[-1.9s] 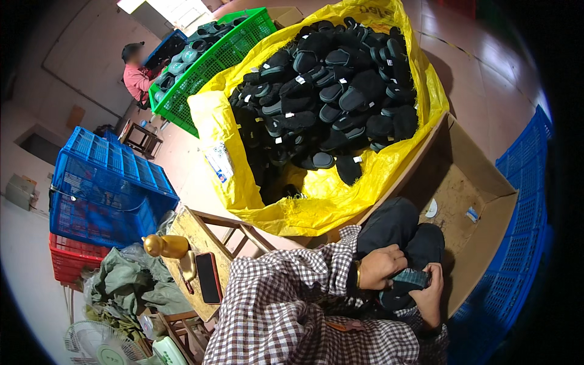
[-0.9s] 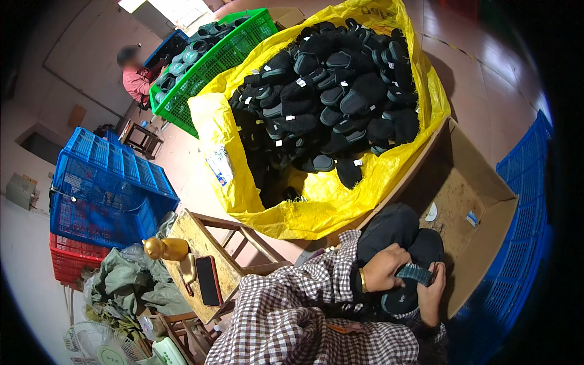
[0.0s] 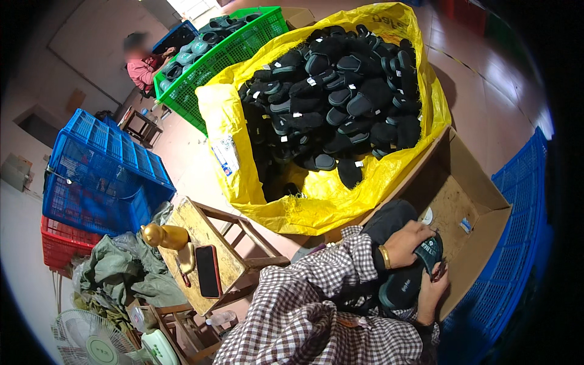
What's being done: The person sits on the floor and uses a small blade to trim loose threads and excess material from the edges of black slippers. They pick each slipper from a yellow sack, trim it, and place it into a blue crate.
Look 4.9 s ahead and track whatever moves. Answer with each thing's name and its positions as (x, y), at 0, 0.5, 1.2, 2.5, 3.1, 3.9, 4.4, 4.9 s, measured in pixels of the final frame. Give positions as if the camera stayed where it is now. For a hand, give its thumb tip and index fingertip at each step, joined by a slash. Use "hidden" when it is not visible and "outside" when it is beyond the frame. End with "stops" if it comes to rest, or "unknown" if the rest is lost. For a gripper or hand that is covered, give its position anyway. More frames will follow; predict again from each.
green plaid slipper: (413, 270) (405, 282) (382, 281) (393, 287) (390, 283) (383, 282) stops
red-handled thread snips: (441, 269) (421, 278) (389, 293) (435, 281) (431, 278) (421, 281) (421, 284) (422, 288)
left hand: (415, 253)/(429, 229) (408, 259)/(420, 248) (402, 276)/(422, 257) (401, 263)/(414, 256) (369, 291)/(387, 287) (388, 297)/(405, 288) (392, 297)/(408, 290) (364, 290)/(376, 293)
right hand: (425, 270)/(433, 272) (413, 279)/(420, 281) (385, 291)/(393, 288) (426, 277)/(420, 274) (428, 279)/(419, 279) (418, 277)/(413, 280) (413, 280)/(411, 279) (408, 289)/(412, 280)

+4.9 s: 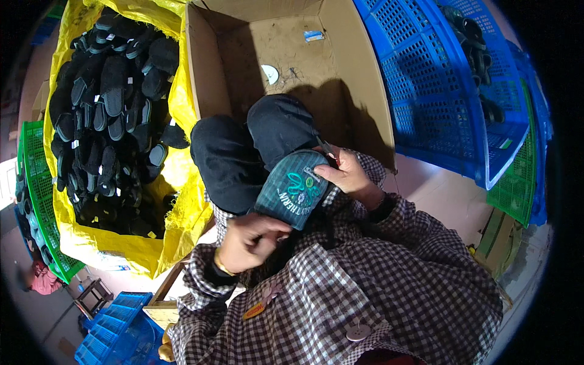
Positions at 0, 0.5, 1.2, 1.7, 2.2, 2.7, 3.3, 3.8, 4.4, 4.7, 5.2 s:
green plaid slipper: (292, 192) (293, 197) (297, 180) (294, 182) (302, 180) (300, 177) (424, 23) (461, 24) stops
red-handled thread snips: (327, 149) (323, 156) (361, 137) (362, 138) (347, 120) (344, 119) hidden hidden hidden hidden hidden
left hand: (271, 232)/(283, 221) (283, 154)/(287, 154) (267, 209)/(257, 180) (260, 208)/(252, 183) (248, 187)/(261, 176) (234, 176)/(257, 172) (216, 172)/(222, 155) (266, 85)/(268, 57) outside outside outside
right hand: (314, 169)/(308, 155) (311, 183)/(305, 159) (340, 161)/(332, 135) (341, 163)/(331, 135) (341, 136)/(331, 137) (342, 131)/(335, 137) (480, 76)/(462, 62) (464, 83)/(459, 90) (464, 99)/(460, 106) (462, 99)/(457, 104) (463, 99)/(457, 103)

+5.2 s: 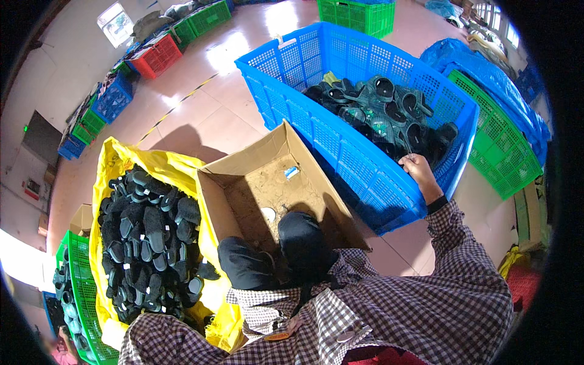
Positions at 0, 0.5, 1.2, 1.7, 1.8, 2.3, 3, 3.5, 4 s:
red-handled thread snips: hidden hidden (417, 179) (342, 281) (359, 270) hidden hidden hidden hidden
left hand: (234, 137)/(231, 133) (223, 160)/(220, 156) (233, 313)/(233, 307) outside/(263, 359) (245, 352)/(257, 349) outside outside outside/(318, 364) outside
right hand: (402, 159)/(400, 165) (407, 157)/(404, 164) (403, 179)/(397, 188) (339, 290)/(329, 300) (350, 281)/(344, 290) (355, 297)/(348, 296) (312, 266)/(310, 265) (306, 262)/(306, 261) (321, 265)/(323, 265)

